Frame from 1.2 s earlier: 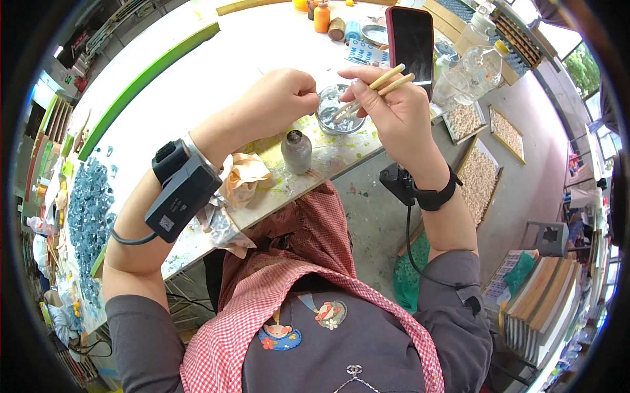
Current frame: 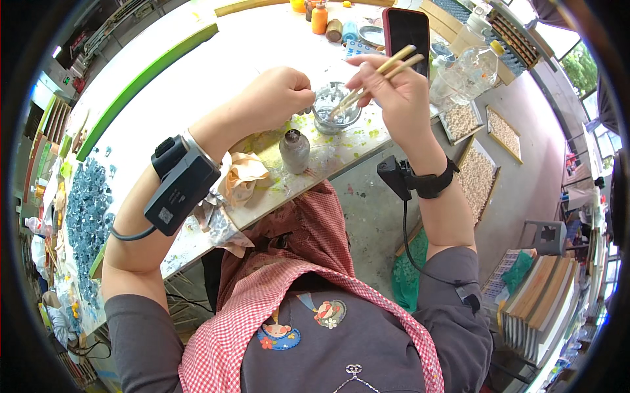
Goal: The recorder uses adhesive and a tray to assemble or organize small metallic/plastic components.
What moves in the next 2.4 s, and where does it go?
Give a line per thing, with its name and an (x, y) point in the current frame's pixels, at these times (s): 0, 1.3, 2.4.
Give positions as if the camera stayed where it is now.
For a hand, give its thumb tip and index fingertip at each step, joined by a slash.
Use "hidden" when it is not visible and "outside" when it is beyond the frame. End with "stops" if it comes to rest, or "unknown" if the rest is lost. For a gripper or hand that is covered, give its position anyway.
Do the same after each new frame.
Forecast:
pair of wooden chopsticks: (375, 82) (396, 81) (403, 77)
left hand: (313, 98)/(307, 105) (296, 85)/(287, 104) (195, 152)/(189, 163)
right hand: (366, 68)/(353, 63) (422, 61)/(404, 54) (426, 56)/(408, 49)

